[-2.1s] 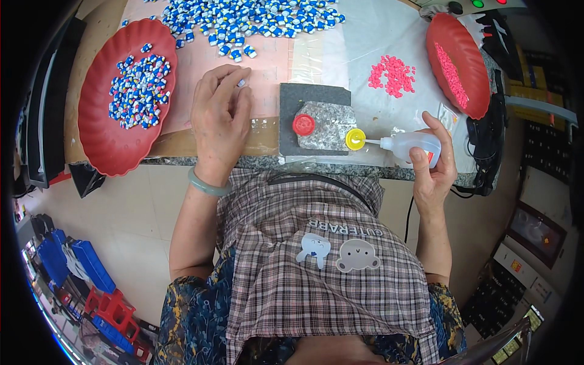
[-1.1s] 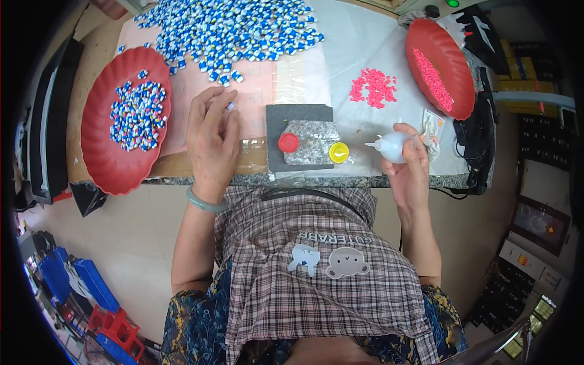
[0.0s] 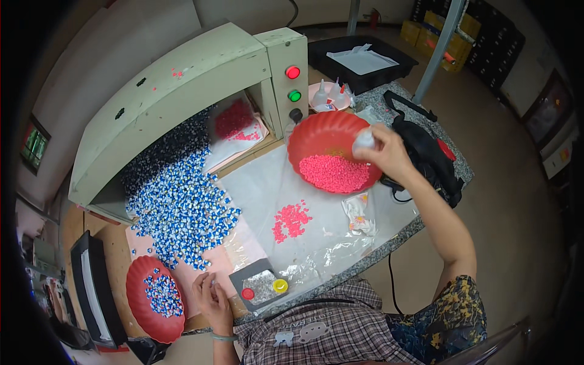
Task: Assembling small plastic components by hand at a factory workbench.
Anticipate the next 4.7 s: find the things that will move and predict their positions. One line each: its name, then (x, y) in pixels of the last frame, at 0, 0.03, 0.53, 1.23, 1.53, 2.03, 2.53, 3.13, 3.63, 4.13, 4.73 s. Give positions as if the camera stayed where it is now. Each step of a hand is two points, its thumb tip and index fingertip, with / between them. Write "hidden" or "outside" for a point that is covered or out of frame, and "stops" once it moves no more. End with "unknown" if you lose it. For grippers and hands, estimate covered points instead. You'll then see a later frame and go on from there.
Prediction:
translucent glue bottle with red label: (365, 141) (367, 132) (361, 73) (325, 78) hidden hidden hidden hidden hidden hidden hidden
translucent white glue bottle: hidden hidden hidden hidden hidden hidden (328, 80) (318, 185) (311, 277) (319, 284) (322, 299)
thin white nozzle cap: hidden hidden hidden hidden hidden hidden hidden hidden (327, 254) (371, 211) hidden
left hand: (216, 285)/(213, 275) (216, 285)/(213, 276) (214, 288)/(214, 278) (214, 290)/(215, 279) (215, 289)/(215, 279) (215, 289)/(214, 277) (210, 290)/(205, 278) (265, 251)/(254, 217) (321, 286)/(312, 260) (326, 295)/(325, 274) (327, 310)/(325, 290)
right hand: (356, 161)/(358, 145) (359, 147)/(363, 132) (356, 74)/(363, 66) (325, 83)/(323, 72) (328, 80)/(323, 71) (332, 91)/(322, 88) (335, 84)/(329, 80) (345, 173)/(331, 161) (327, 266)/(316, 245) (382, 208)/(378, 204) (388, 210)/(385, 198)

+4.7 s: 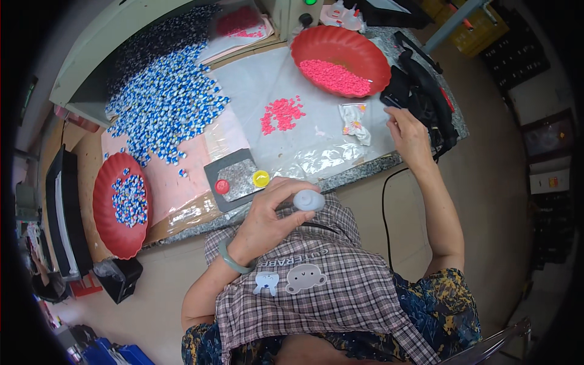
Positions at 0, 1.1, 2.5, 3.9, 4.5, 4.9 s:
translucent white glue bottle: (308, 201) (327, 162) (313, 153) (384, 136) (401, 122) (403, 41)
left hand: (312, 216)/(313, 190) (185, 177)/(182, 166) (193, 194)/(192, 183) (188, 196)/(188, 186) (190, 196)/(192, 186) (191, 196)/(193, 188)
right hand: (388, 126)/(386, 113) (323, 155)/(310, 144) (294, 153)/(297, 127) (375, 144)/(383, 127) (397, 123)/(406, 112) (399, 45)/(406, 37)

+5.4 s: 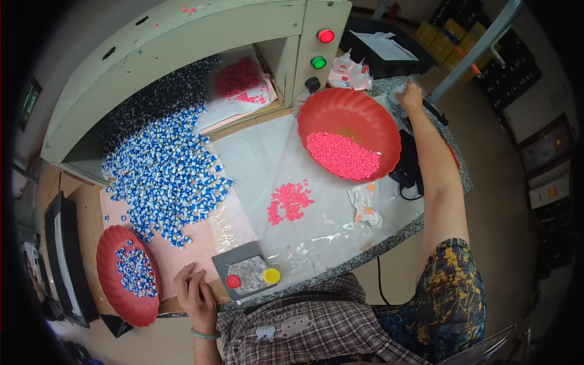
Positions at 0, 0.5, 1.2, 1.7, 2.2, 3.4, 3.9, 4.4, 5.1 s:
tiny pink plastic piece: hidden hidden hidden hidden hidden (314, 274) (310, 283) (316, 287) (320, 290)
left hand: (198, 279)/(200, 273) (199, 283)/(201, 276) (198, 232)/(200, 221) (228, 184)/(232, 180) (226, 193)/(230, 185) (297, 294)/(302, 282) (304, 285)/(313, 282) (310, 287)/(312, 288) (315, 294)/(313, 290)
right hand: (395, 94)/(405, 87) (400, 97)/(411, 86) (357, 192)/(345, 179) (344, 225)/(337, 218) (337, 208)/(331, 202) (314, 276)/(314, 273) (314, 284)/(313, 283) (320, 287)/(320, 286) (323, 293)/(326, 292)

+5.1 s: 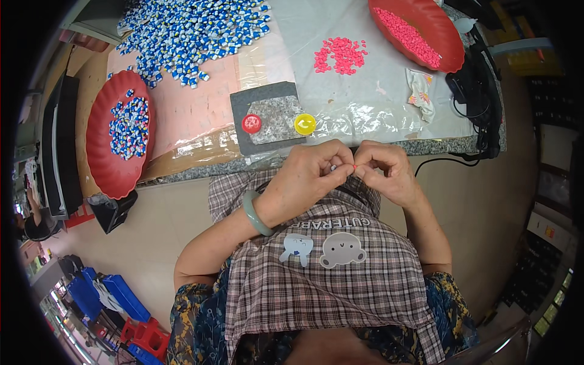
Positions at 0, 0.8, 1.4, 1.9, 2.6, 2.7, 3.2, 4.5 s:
small blue and white plastic piece: (333, 168) (332, 185) (309, 190) (297, 180) (299, 170) (299, 167) (297, 145) (162, 118)
tiny pink plastic piece: (354, 168) (349, 169) (330, 137) (322, 125) (323, 126) (322, 126) (322, 138) hidden
left hand: (348, 170)/(345, 165) (342, 169)/(347, 169) (315, 178)/(316, 178) (293, 178)/(307, 173) (291, 177)/(301, 165) (291, 172)/(299, 158) (291, 155)/(293, 136) (163, 128)/(159, 117)
right hand: (357, 172)/(359, 172) (353, 172)/(354, 165) (337, 141)/(337, 134) (333, 125)/(327, 119) (336, 127)/(328, 120) (335, 125)/(327, 119) (327, 139)/(325, 132) (365, 89)/(365, 80)

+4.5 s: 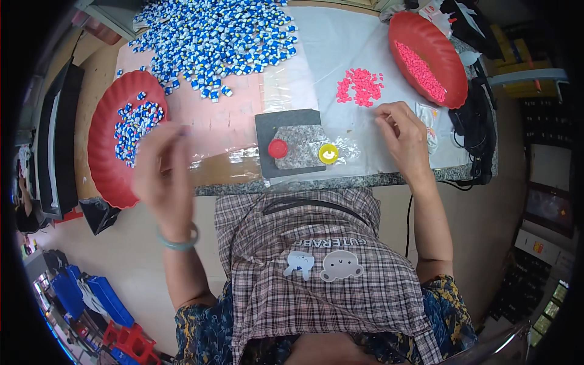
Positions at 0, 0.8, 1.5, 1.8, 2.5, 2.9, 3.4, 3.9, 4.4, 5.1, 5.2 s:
small blue and white plastic piece: hidden hidden (263, 110) (326, 156) (323, 173) (320, 176) (307, 175) (313, 185) (317, 180) (321, 172) (321, 173)
tiny pink plastic piece: hidden hidden (365, 119) (357, 153) (340, 174) (340, 180) (351, 160) (338, 149) (342, 152) (327, 169) (327, 170)
left hand: (183, 143)/(181, 130) (225, 96)/(230, 85) (265, 111)/(267, 102) (332, 162)/(336, 150) (332, 177)/(334, 169) (335, 181)/(334, 179) (316, 186)/(322, 176) (307, 189)/(318, 176) (310, 185)/(316, 170) (317, 179)/(320, 166) (318, 179)/(320, 168)
right hand: (378, 120)/(380, 112) (376, 108)/(378, 108) (366, 122)/(372, 114) (358, 153)/(355, 147) (343, 175)/(345, 166) (343, 181)/(346, 175) (356, 163)/(357, 158) (348, 153)/(345, 147) (351, 156)/(349, 149) (334, 171)/(335, 166) (334, 171)/(335, 167)

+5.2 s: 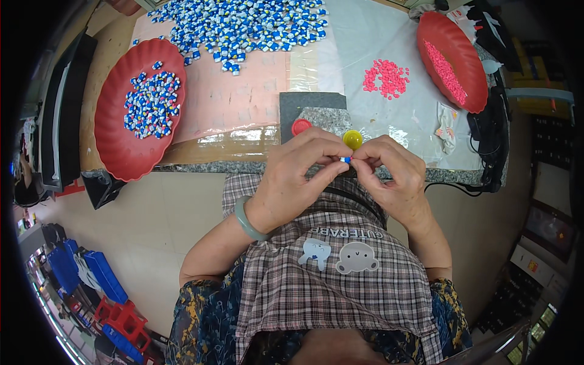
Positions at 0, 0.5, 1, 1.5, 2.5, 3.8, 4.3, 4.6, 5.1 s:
small blue and white plastic piece: (346, 160) (321, 148) hidden hidden hidden hidden hidden hidden hidden
tiny pink plastic piece: (352, 158) (326, 147) hidden hidden hidden hidden hidden hidden hidden
small blue and white plastic piece: hidden hidden hidden hidden (345, 167) (343, 185) (341, 183) (341, 182) (346, 164)
tiny pink plastic piece: hidden hidden hidden (384, 96) (361, 172) (373, 148) (363, 143) (362, 142) (369, 152)
left hand: (342, 166)/(346, 154) (310, 149)/(316, 137) (215, 91)/(223, 73) (236, 74)/(240, 66) (350, 175)/(353, 165) (343, 177)/(347, 175) (334, 184)/(343, 175) (336, 185)/(343, 175) (338, 170)/(343, 156)
right hand: (358, 160)/(360, 155) (376, 132)/(382, 126) (394, 99)/(400, 99) (392, 102)/(391, 95) (366, 172)/(371, 161) (376, 151)/(378, 147) (369, 145)/(370, 139) (370, 145)/(370, 139) (370, 154)/(371, 148)

